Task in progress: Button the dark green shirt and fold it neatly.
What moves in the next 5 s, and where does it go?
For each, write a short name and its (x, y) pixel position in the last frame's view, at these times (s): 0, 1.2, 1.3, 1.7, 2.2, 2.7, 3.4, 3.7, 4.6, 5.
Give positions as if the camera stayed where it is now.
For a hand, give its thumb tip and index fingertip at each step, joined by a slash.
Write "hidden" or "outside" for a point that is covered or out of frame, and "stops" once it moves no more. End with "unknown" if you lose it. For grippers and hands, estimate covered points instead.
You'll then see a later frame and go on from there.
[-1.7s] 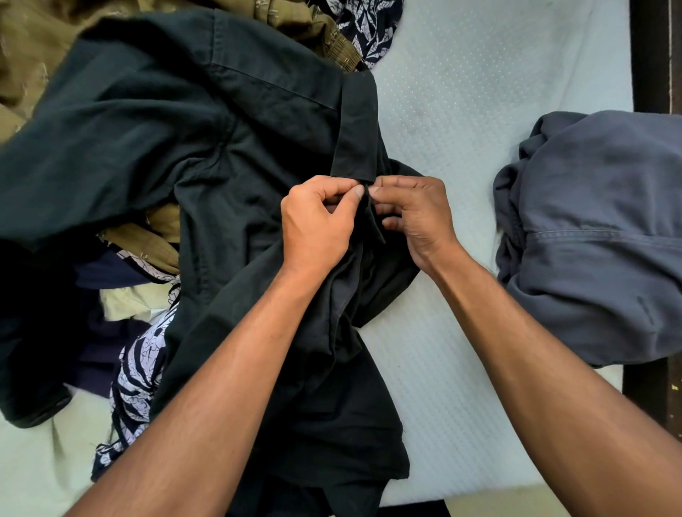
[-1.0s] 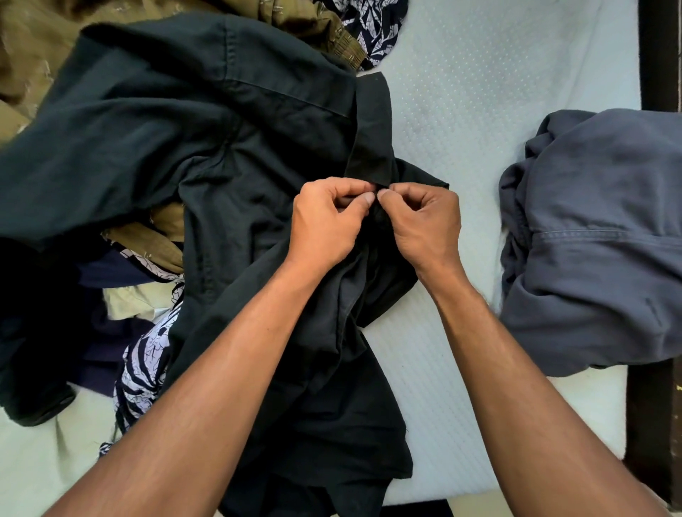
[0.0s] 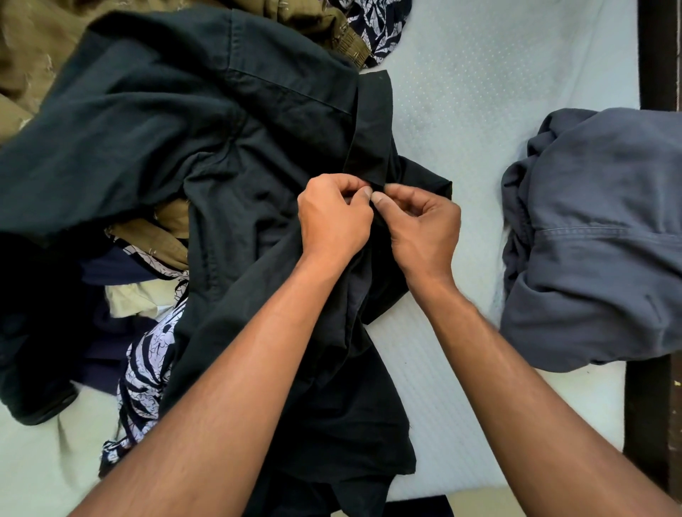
dark green button-up shirt: (256, 226) (255, 222) (258, 220) (259, 218) (254, 221) (249, 237) (272, 264) (296, 263) hidden hidden
left hand: (364, 187)/(370, 191) (370, 183)/(373, 192) (369, 184)/(371, 192) (377, 184)/(384, 189) (377, 176)/(375, 171) (376, 169)/(378, 176) (319, 80)/(298, 59) outside unknown
right hand: (379, 192)/(383, 188) (381, 188)/(378, 192) (377, 188)/(379, 191) (387, 197)/(372, 190) (378, 187)/(367, 192) (383, 183)/(373, 187) (455, 170)/(452, 171) (615, 93)/(624, 90) unknown

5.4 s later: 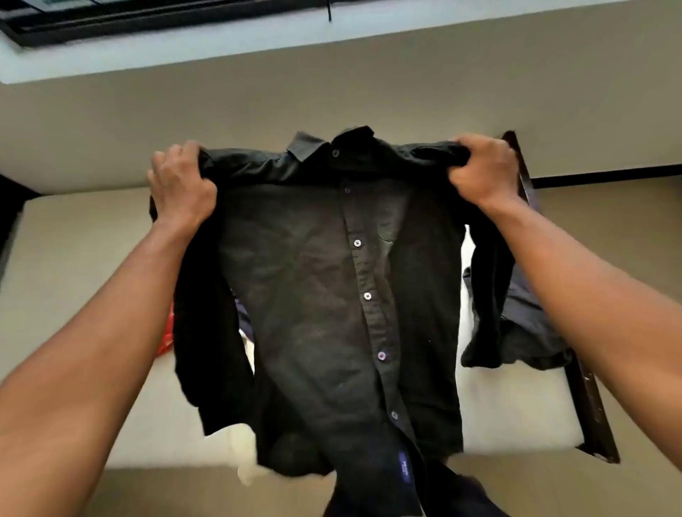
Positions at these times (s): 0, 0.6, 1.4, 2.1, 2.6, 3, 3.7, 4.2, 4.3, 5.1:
dark green button-up shirt: (336, 293) (325, 271) (328, 291) (323, 301) (323, 289) (321, 275) (332, 267) (310, 271) (310, 274) (315, 279)
left hand: (203, 183)/(200, 159) (284, 369)/(258, 350) (291, 356)/(264, 348) (242, 378)/(241, 387) (312, 346)/(299, 330) (330, 348)/(323, 334) (402, 286)/(405, 280) (336, 295)/(335, 287) (310, 285)/(313, 287) (350, 323)/(352, 300)
right hand: (441, 168)/(441, 146) (391, 354)/(403, 350) (418, 371)/(415, 363) (417, 385)/(414, 381) (415, 352)/(419, 341) (440, 337)/(447, 312) (435, 275)/(433, 276) (370, 212)/(374, 204) (350, 205)/(356, 197) (393, 354)/(396, 351)

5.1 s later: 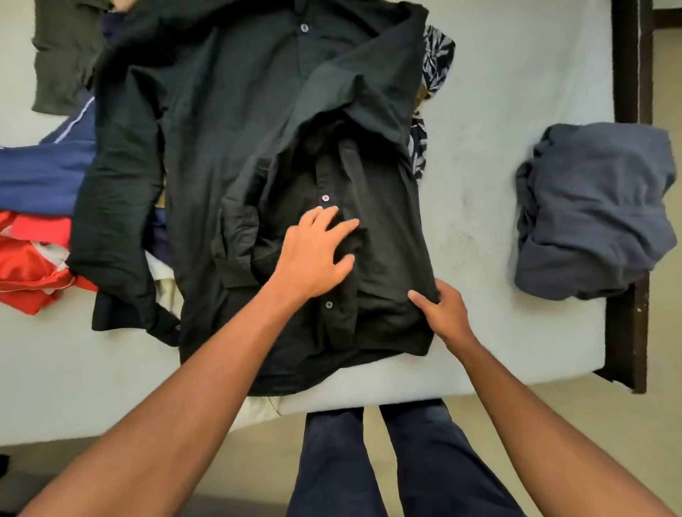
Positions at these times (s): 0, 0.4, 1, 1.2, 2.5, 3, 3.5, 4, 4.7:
dark green button-up shirt: (288, 181) (301, 201) (300, 236) (299, 241) (290, 181) (247, 190) (240, 193) (295, 195) (294, 202)
left hand: (352, 258)/(353, 219) (344, 325)/(351, 280) (361, 339)/(342, 344) (352, 336)/(345, 357) (131, 293)/(83, 288) (68, 315)/(61, 315) (250, 280)/(247, 220) (335, 251)/(329, 251) (429, 260)/(406, 244)
right hand: (410, 294)/(413, 287) (436, 322)/(440, 328) (408, 366)/(425, 328) (422, 347)/(419, 339) (153, 257)/(168, 254) (106, 247)/(140, 241) (221, 191)/(210, 171) (395, 163)/(395, 151) (398, 77)/(410, 64)

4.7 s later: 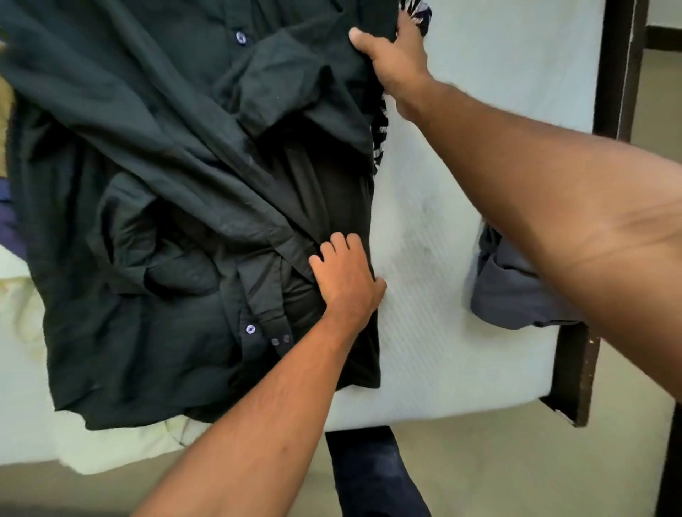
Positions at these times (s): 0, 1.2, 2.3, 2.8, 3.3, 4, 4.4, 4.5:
dark green button-up shirt: (208, 187) (153, 195) (97, 199) (102, 227) (68, 260) outside (39, 379) (63, 337)
left hand: (377, 274)/(353, 251) (249, 323)/(245, 313) (89, 366)/(69, 346) (62, 372)/(71, 357) (34, 416)/(37, 386) outside outside outside
right hand: (356, 40)/(375, 28) outside (146, 318)/(204, 271) (172, 372)/(207, 329) (185, 388)/(166, 346) outside (219, 410)/(193, 439) (218, 340)/(207, 384)

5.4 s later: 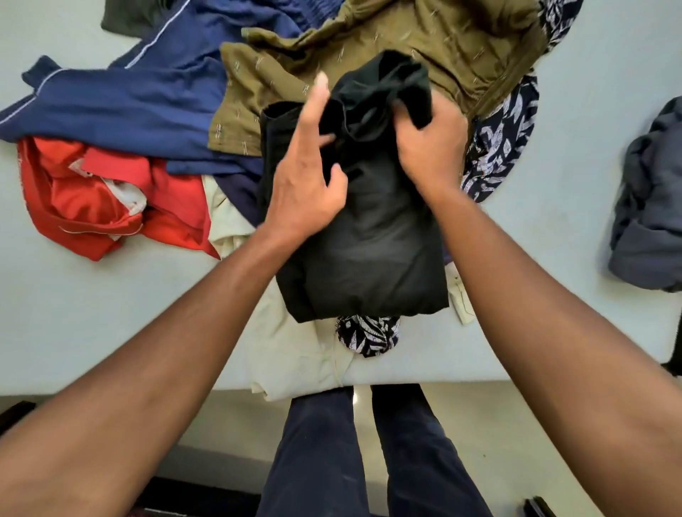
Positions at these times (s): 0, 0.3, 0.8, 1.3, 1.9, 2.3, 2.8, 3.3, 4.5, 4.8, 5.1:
dark green button-up shirt: (362, 203) (366, 203) (354, 191) (353, 194) (347, 189) (351, 205) (359, 199) (362, 132) (355, 127) (353, 131) (360, 133)
left hand: (337, 163)/(318, 84) (370, 165)/(350, 98) (370, 199)/(357, 141) (371, 185)/(355, 127) (354, 236)/(338, 198) (338, 319)/(336, 263) (312, 207)/(314, 191) (342, 68)/(325, 24) (359, 173)/(341, 93) (355, 187)/(338, 87) (352, 198)/(349, 113)
right hand: (399, 92)/(408, 117) (422, 95)/(427, 105) (352, 167)/(364, 130) (348, 142)/(361, 113) (356, 237)/(364, 211) (400, 325)/(388, 271) (407, 198)/(407, 185) (414, 80)/(422, 113) (372, 121)/(408, 108) (365, 122)/(388, 133) (372, 110)/(382, 119)

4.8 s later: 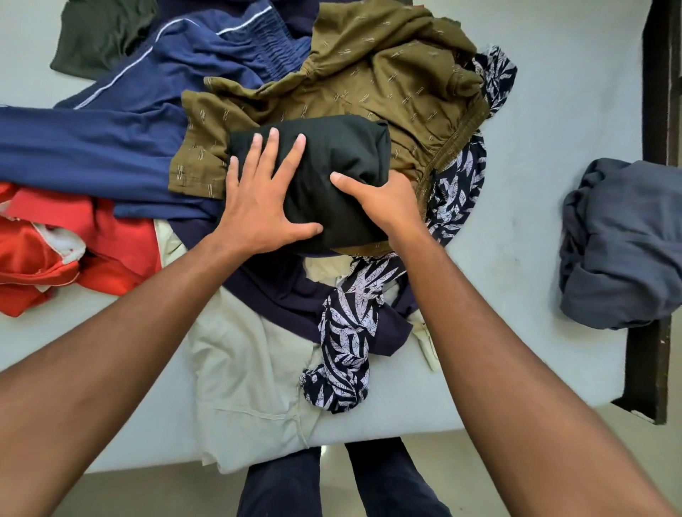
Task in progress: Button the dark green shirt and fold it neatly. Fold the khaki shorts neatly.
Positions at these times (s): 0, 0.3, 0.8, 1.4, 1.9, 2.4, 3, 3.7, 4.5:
dark green button-up shirt: (318, 181) (322, 181) (471, 224) outside outside (668, 238) (643, 236) (651, 226) (651, 226)
khaki patterned shorts: (357, 91) (357, 91) (357, 91) (357, 91) (357, 91) (357, 91) (357, 91) (357, 91) (334, 131)
left hand: (321, 234)/(303, 139) (318, 244)/(313, 163) (448, 270)/(478, 213) outside outside outside/(660, 200) (662, 248)/(636, 200) (381, 198)/(365, 169) (407, 231)/(404, 191)
right hand: (330, 173)/(353, 182) (336, 162)/(346, 170) (513, 215)/(460, 211) outside outside (669, 232)/outside (661, 222)/(671, 197) (467, 197)/(462, 188) (469, 113)/(472, 114)

